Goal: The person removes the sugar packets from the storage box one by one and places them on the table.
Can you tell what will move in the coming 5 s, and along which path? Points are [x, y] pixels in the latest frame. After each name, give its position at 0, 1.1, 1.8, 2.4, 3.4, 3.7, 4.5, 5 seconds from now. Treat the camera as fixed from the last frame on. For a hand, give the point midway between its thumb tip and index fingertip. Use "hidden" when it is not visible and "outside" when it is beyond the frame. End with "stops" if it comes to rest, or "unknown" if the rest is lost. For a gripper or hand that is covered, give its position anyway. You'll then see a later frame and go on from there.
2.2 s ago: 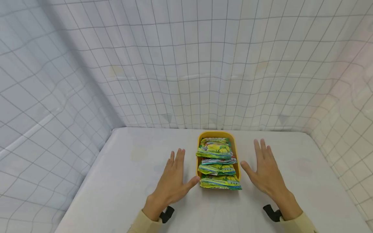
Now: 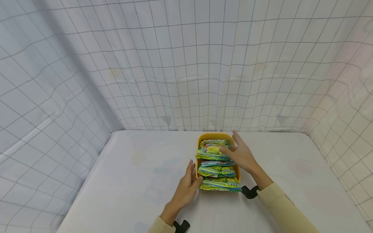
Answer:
green and yellow Fox's candy packet: [214, 151] [213, 150] [213, 149] [214, 149] [220, 147] [228, 144] [253, 145] [259, 148]
right hand: [221, 138] [219, 141] [214, 143] [213, 143] [221, 140] [228, 139] [252, 139] [257, 143]

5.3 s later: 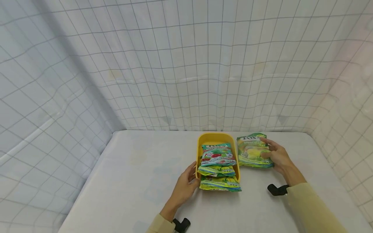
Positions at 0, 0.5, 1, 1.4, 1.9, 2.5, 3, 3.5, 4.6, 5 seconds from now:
right hand: [253, 145] [250, 148] [250, 149] [252, 151] [256, 146] [250, 141] [240, 138] [231, 137] [217, 142] [217, 142]

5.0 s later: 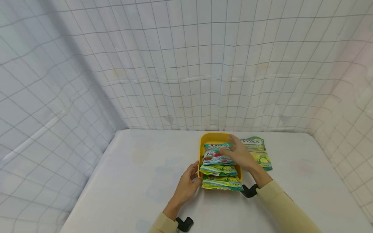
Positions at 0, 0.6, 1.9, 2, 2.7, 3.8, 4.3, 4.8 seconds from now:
right hand: [219, 141] [220, 143] [219, 147] stops

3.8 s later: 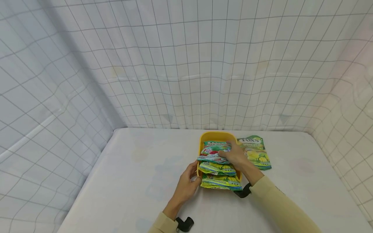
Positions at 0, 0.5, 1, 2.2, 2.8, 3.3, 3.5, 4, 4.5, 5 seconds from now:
teal Fox's candy packet: [215, 152] [215, 151] [217, 152] [233, 146] [245, 145] [258, 143] [263, 144] [275, 145] [281, 147] [285, 149]
right hand: [216, 146] [215, 147] [217, 147] [234, 142] [245, 140] [259, 138] [264, 139] [275, 140] [282, 142] [285, 144]

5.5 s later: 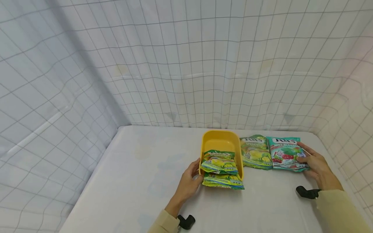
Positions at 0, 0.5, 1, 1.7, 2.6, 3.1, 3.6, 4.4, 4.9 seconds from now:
right hand: [287, 148] [288, 148] [288, 148] [296, 142] [281, 135] [270, 134] [259, 134] [241, 138] [234, 139]

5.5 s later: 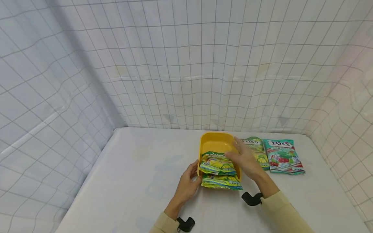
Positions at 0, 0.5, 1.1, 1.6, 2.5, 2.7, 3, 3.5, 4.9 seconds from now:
green and yellow Fox's candy packet: [218, 164] [218, 164] [217, 163] [216, 163] [216, 162] [216, 162] [216, 162] [217, 162] [236, 162]
right hand: [224, 144] [220, 149] [218, 155] [216, 156] [215, 155] [214, 155] [214, 156] [215, 155] [235, 155]

